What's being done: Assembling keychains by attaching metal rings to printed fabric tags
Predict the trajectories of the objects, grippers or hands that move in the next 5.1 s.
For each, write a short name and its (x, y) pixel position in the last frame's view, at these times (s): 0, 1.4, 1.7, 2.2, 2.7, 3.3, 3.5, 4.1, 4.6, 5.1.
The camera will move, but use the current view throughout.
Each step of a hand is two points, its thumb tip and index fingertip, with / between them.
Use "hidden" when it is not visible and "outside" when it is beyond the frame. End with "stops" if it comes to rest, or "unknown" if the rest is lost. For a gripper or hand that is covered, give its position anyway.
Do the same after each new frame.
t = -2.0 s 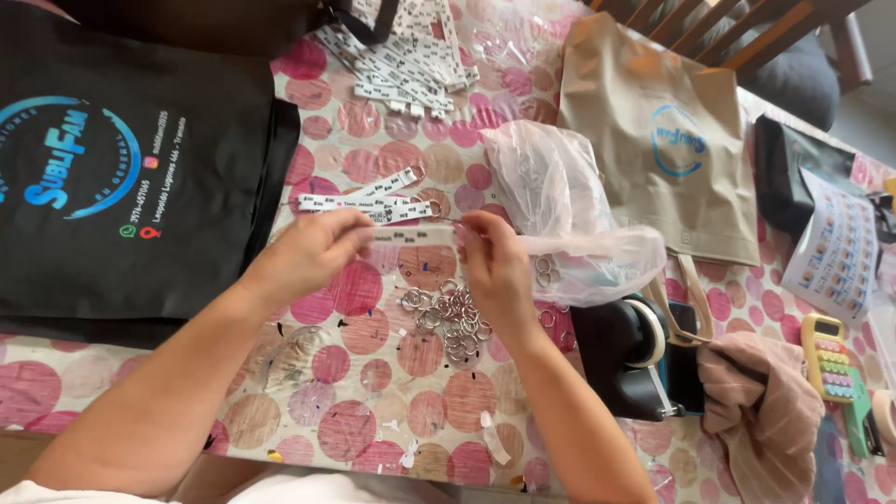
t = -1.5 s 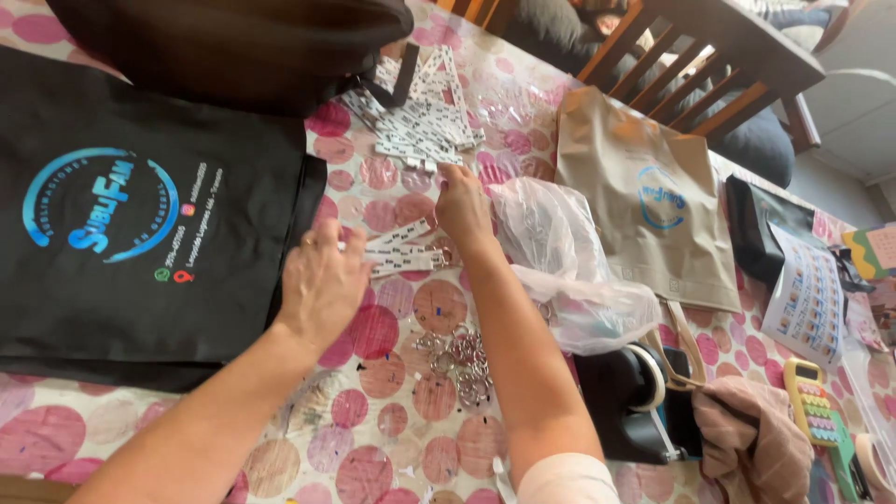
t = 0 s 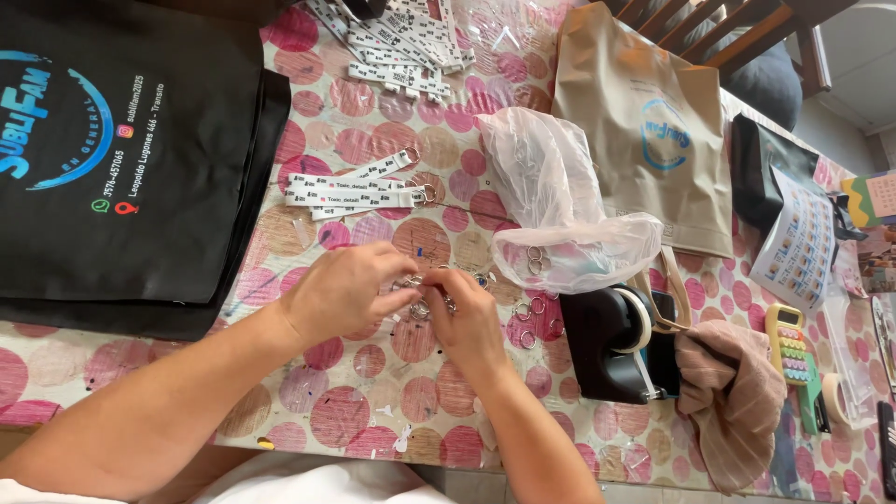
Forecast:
white printed fabric tag: (403, 283) (427, 271) (426, 270) (423, 271) (421, 274) (429, 278) (422, 275) stops
left hand: (417, 293)/(415, 273) (427, 285)/(439, 280) (422, 280)/(435, 278) (422, 280)/(428, 281) (423, 287)/(424, 286) (431, 286)/(445, 272) (419, 271)/(435, 266) (416, 282)/(430, 278) (413, 287)/(419, 286) (417, 279)/(421, 276)
right hand: (426, 286)/(422, 281) (437, 286)/(443, 285) (439, 291)/(435, 282) (440, 295)/(435, 287) (432, 304)/(428, 295) (447, 293)/(444, 290) (446, 290)/(442, 285) (438, 293)/(432, 286) (435, 295)/(427, 287) (432, 293)/(446, 276)

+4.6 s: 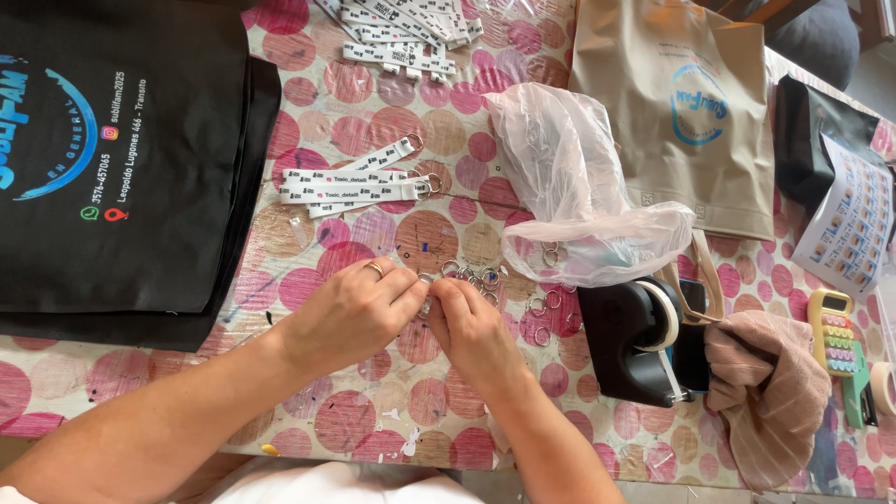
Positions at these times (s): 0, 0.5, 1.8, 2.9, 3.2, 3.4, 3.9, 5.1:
white printed fabric tag: (423, 280) (417, 285) (383, 322) (379, 331) (376, 330) (421, 287) stops
left hand: (411, 292)/(418, 291) (416, 284)/(420, 279) (430, 293)/(434, 291) (424, 289)/(429, 289) stops
right hand: (438, 297)/(429, 290) (432, 298)/(447, 280) (443, 289)/(440, 286) (454, 288)/(441, 280) (447, 289)/(439, 284) (455, 289)/(456, 280) (454, 289)/(448, 291) (450, 288)/(454, 286)

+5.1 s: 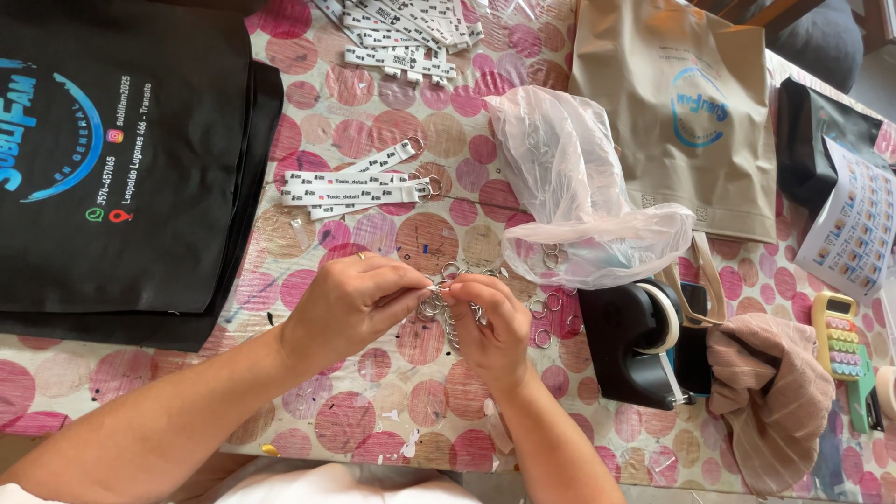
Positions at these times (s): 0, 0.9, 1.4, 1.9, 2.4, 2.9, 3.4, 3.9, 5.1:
white printed fabric tag: (427, 288) (427, 293) (427, 293) (428, 295) (428, 297) (427, 296) (422, 289) (414, 289) (372, 197)
metal key ring: (440, 288) (440, 293) (440, 294) (440, 295) (438, 298) (437, 295) (434, 289) (432, 287) (420, 183)
left hand: (424, 289)/(432, 289) (423, 293)/(430, 290) (424, 292)/(434, 290) (423, 297)/(430, 290) (424, 297)/(435, 294) (426, 298)/(433, 296) (420, 290)/(429, 286) (413, 290)/(425, 285) (312, 198)/(313, 187)
right hand: (449, 290)/(453, 288) (449, 291)/(440, 296) (453, 293)/(444, 298) (452, 293)/(441, 298) (453, 306)/(434, 305) (448, 295)/(437, 298) (438, 298)/(443, 277) (449, 290)/(437, 280) (425, 180)/(429, 186)

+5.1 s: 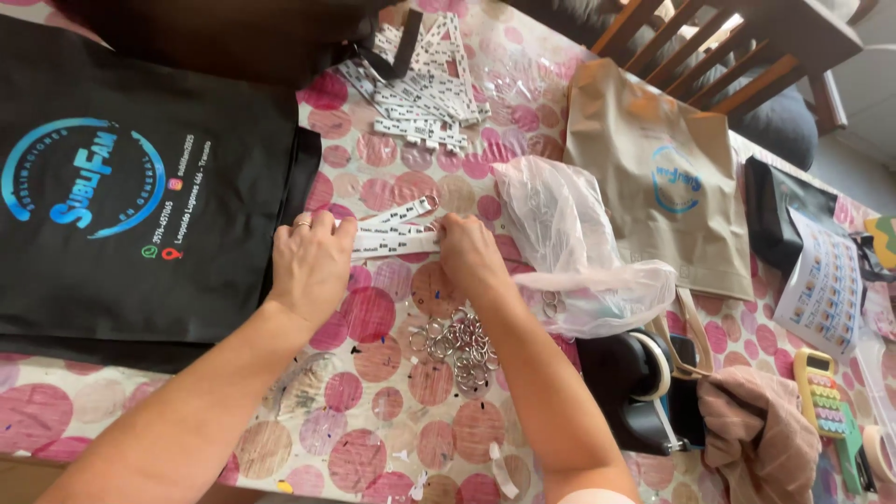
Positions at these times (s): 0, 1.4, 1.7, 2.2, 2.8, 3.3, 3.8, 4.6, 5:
white printed fabric tag: hidden (414, 234) (430, 292) (418, 300) (435, 325) (431, 319) (436, 327) (429, 311) (438, 326)
left hand: (344, 241)/(346, 232) (412, 292)/(401, 222) (422, 307)/(433, 308) (423, 306)/(432, 299) (437, 328)/(449, 328) (439, 328)/(446, 320) (441, 331)/(449, 323) (427, 313)/(435, 309) (424, 326)/(427, 330)
right hand: (441, 230)/(443, 236) (432, 248)/(429, 238) (456, 307)/(450, 302) (448, 327)/(452, 316) (451, 335)/(456, 325) (454, 335)/(460, 327) (450, 349)/(443, 341) (458, 338)/(454, 332) (452, 340)/(444, 332)

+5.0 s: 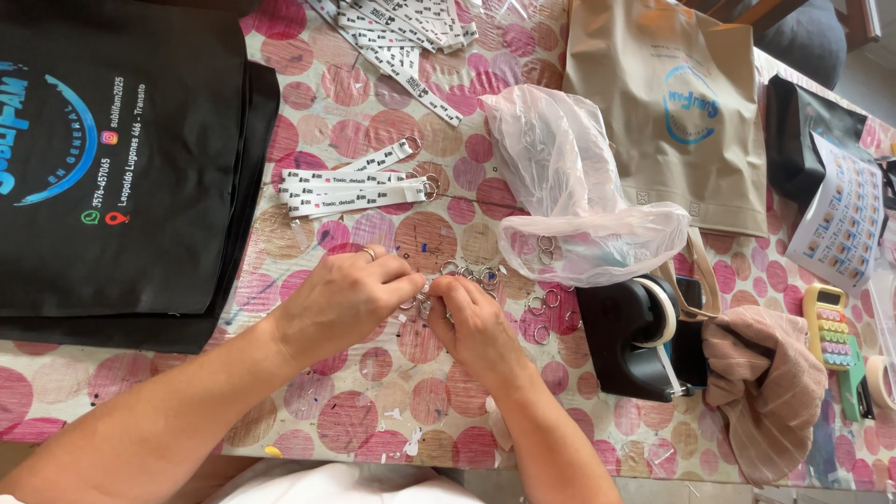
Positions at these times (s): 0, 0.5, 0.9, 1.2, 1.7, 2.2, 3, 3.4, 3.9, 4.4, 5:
white printed fabric tag: (421, 284) (421, 285) (421, 283) (422, 284) (403, 282) (401, 278) (403, 284) (400, 279) (403, 278) (422, 287) (423, 283)
left hand: (405, 286)/(409, 290) (405, 287)/(413, 290) (406, 292)/(411, 295) (422, 293)/(415, 293) (420, 292)/(428, 291) (420, 290)/(428, 290) (427, 296)/(432, 296) (425, 288)/(427, 290) (425, 289)/(426, 291) (425, 290)/(433, 286) (424, 285)/(431, 285)
right hand: (439, 298)/(429, 290) (435, 299)/(429, 292) (433, 299)/(430, 293) (443, 289)/(438, 281) (439, 290)/(440, 285) (443, 295)/(448, 272) (444, 296)/(442, 291) (444, 296)/(444, 288) (447, 294)/(446, 283) (459, 288)/(448, 285) (440, 298)/(457, 280)

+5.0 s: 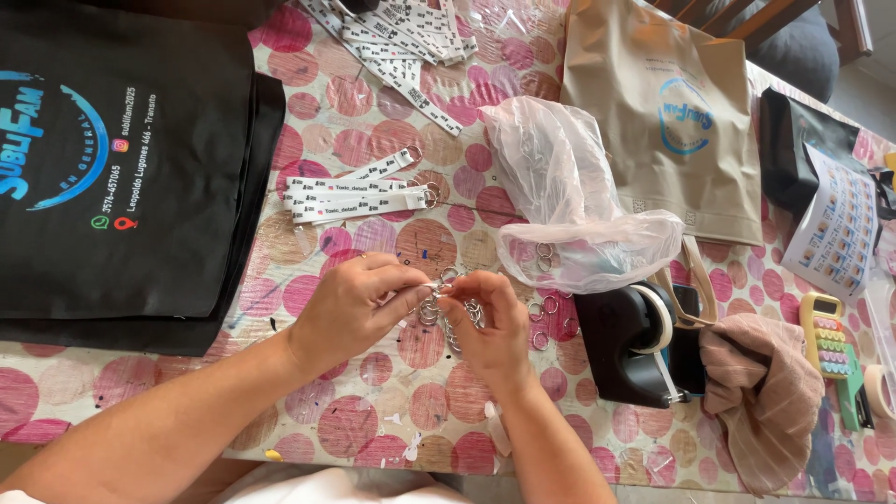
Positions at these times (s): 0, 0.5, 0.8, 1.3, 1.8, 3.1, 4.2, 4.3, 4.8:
left hand: (426, 288)/(433, 287) (424, 289)/(430, 290) (425, 290)/(431, 290) (422, 288)/(428, 288) (422, 292)/(426, 291) (416, 292)/(410, 304) (420, 291)/(427, 290) (419, 292)/(427, 290) (421, 301)/(432, 298)
right hand: (442, 301)/(458, 283) (448, 293)/(447, 289) (452, 293)/(444, 289) (446, 294)/(453, 280) (450, 296)/(444, 295) (447, 300)/(433, 305) (454, 295)/(441, 301) stops

